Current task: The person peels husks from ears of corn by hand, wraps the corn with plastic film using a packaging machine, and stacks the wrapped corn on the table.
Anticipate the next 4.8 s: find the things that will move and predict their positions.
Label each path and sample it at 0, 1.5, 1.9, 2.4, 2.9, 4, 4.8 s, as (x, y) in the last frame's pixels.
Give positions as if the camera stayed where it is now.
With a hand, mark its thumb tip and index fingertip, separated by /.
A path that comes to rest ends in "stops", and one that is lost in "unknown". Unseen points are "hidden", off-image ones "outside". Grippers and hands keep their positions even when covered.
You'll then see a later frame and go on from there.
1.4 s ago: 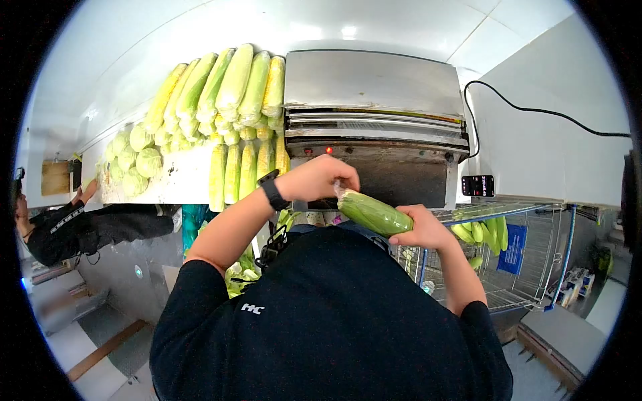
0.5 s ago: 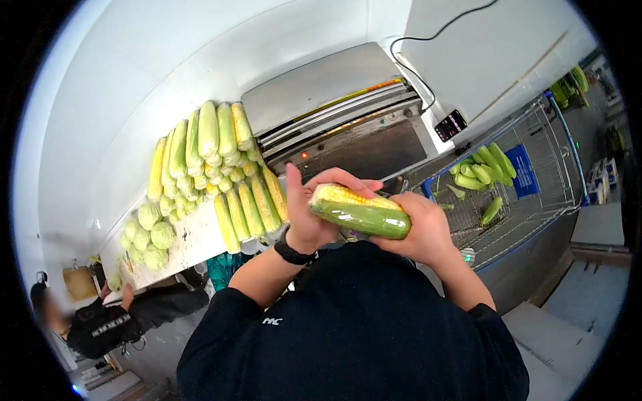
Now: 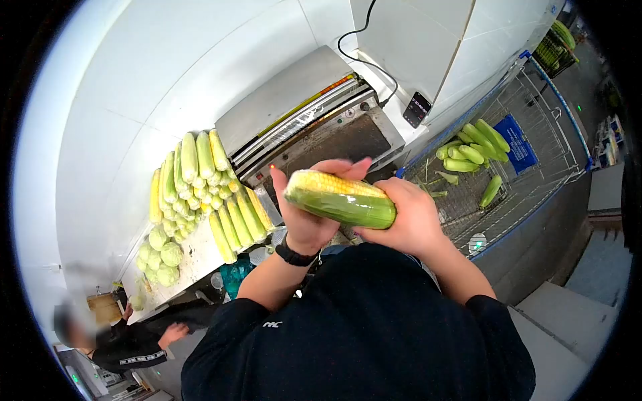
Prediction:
film-wrapped ear of corn with green husk: (340, 199) (356, 165) (333, 162) (324, 163) (260, 177) (207, 247) (213, 240)
left hand: (269, 166)/(348, 159) (371, 172)/(360, 130) (373, 155)/(348, 124) (351, 156)/(333, 133) (255, 178)/(269, 161) (210, 249)/(206, 246) (214, 236)/(208, 232)
right hand: (360, 223)/(375, 193) (478, 171)/(472, 145) (468, 200)/(440, 149) (429, 198)/(409, 154) (298, 213)/(294, 171) (259, 235)/(259, 219) (287, 216)/(288, 207)

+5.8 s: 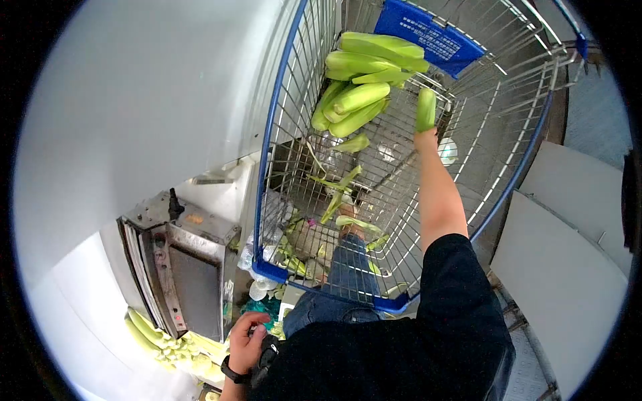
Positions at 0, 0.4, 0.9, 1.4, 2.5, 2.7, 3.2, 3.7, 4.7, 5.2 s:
ear of corn with pale green husk: (426, 111) (400, 141) (279, 379) outside outside outside outside outside outside outside
left hand: (262, 322)/(264, 314) (274, 338)/(273, 327) outside outside outside outside outside (362, 389)/(364, 380) outside outside
right hand: (417, 131)/(431, 128) (396, 135)/(392, 138) (299, 388)/(284, 360) outside outside/(281, 400) outside outside/(286, 400) outside outside outside

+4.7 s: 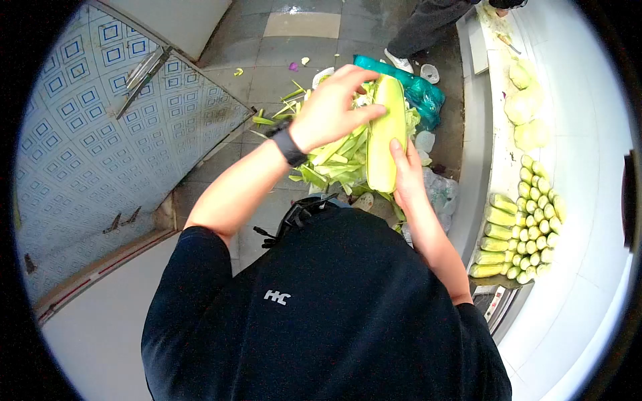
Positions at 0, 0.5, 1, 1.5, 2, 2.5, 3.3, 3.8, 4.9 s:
ear of corn with pale green husk: (386, 133) (400, 142) (396, 140) (392, 135) (368, 123) (360, 119) (418, 91) (385, 110) (378, 119)
left hand: (372, 105)/(371, 78) (403, 107)/(399, 100) (400, 120)/(395, 109) (394, 119)/(382, 115) (363, 115)/(353, 110) (350, 112)/(340, 114) (343, 185)/(334, 183) (377, 83)/(370, 74) (382, 96)/(377, 89)
right hand: (394, 135)/(387, 127) (404, 142)/(401, 133) (411, 140)/(396, 131) (406, 135)/(398, 130) (384, 120)/(372, 116) (377, 113)/(363, 110) (443, 87)/(418, 74) (402, 111)/(389, 101) (393, 109)/(380, 105)

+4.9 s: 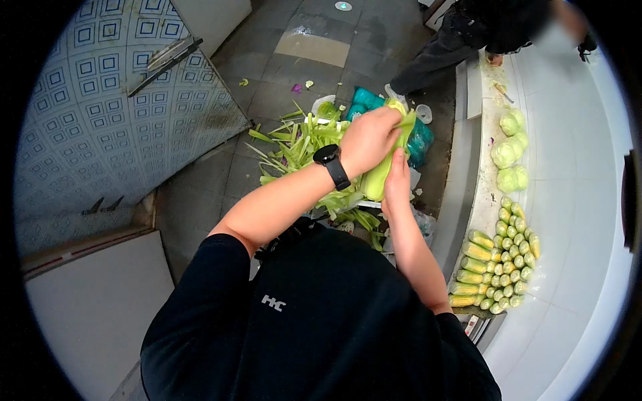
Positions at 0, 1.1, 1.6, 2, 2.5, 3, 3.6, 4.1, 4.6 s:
ear of corn with pale green husk: (388, 151) (444, 166) (411, 168) (435, 166) (406, 165) (408, 170) (390, 186) (438, 298) (437, 364)
left hand: (397, 132)/(394, 126) (330, 136)/(326, 135) (422, 157)/(420, 146) (361, 171)/(355, 172) (403, 149)/(390, 141) (393, 193)/(385, 189) (377, 166)/(388, 158) (447, 290)/(455, 279) (448, 351)/(456, 349)
right hand: (401, 145)/(388, 139) (470, 164)/(452, 150) (437, 156)/(413, 138) (461, 166)/(445, 150) (438, 153)/(412, 142) (440, 159)/(414, 146) (413, 182)/(395, 171) (417, 326)/(430, 313) (422, 381)/(430, 377)

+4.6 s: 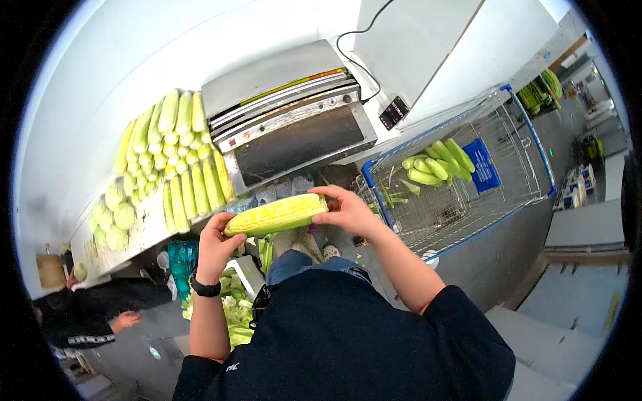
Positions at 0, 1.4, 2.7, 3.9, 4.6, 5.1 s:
ear of corn with pale green husk: (276, 215) (277, 75) (283, 75) stops
left hand: (244, 234)/(236, 213) (254, 85)/(252, 76) (247, 82)/(247, 75) (244, 109)/(244, 107) (242, 104)/(240, 103) (241, 102)/(240, 102)
right hand: (313, 217)/(308, 191) (304, 69)/(299, 57) (318, 62)/(314, 47) (346, 80)/(344, 79) (344, 79)/(343, 78) (340, 69)/(341, 69)

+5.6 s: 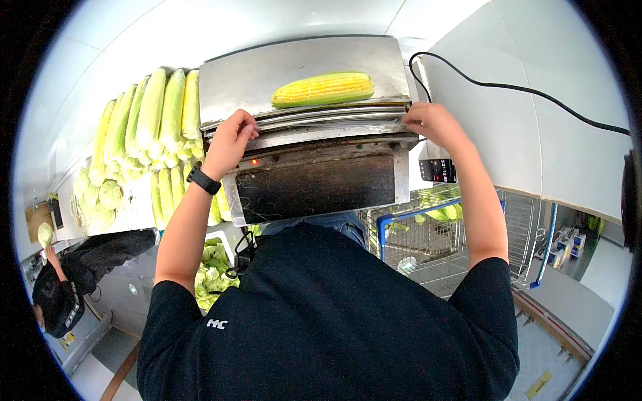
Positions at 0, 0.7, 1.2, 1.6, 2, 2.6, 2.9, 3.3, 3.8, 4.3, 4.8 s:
ear of corn with pale green husk: (323, 89) (323, 89) (323, 89) (323, 89) (323, 89) (323, 89) (323, 89) (329, 90) (331, 111) (331, 170) (326, 176)
clear plastic wrapping film: (329, 124) (329, 124) (328, 124) (329, 130) (318, 76) (320, 75) (321, 76) (326, 85) (330, 108) (328, 139) (323, 147)
left hand: (251, 124)/(251, 123) (251, 126)/(251, 123) (257, 128)/(255, 124) (244, 147)/(242, 143) (228, 67)/(226, 68) (248, 61)/(246, 64) (242, 63)/(241, 59) (329, 103)/(320, 71) (320, 131)/(308, 104) (321, 188)/(312, 154) (313, 190)/(305, 164)
right hand: (410, 124)/(407, 118) (406, 119)/(407, 117) (402, 114)/(404, 106) (423, 127)/(423, 123) (422, 53)/(421, 54) (386, 46)/(389, 48) (395, 47)/(398, 45) (338, 100)/(335, 69) (347, 127)/(343, 92) (350, 181)/(348, 148) (340, 188)/(344, 160)

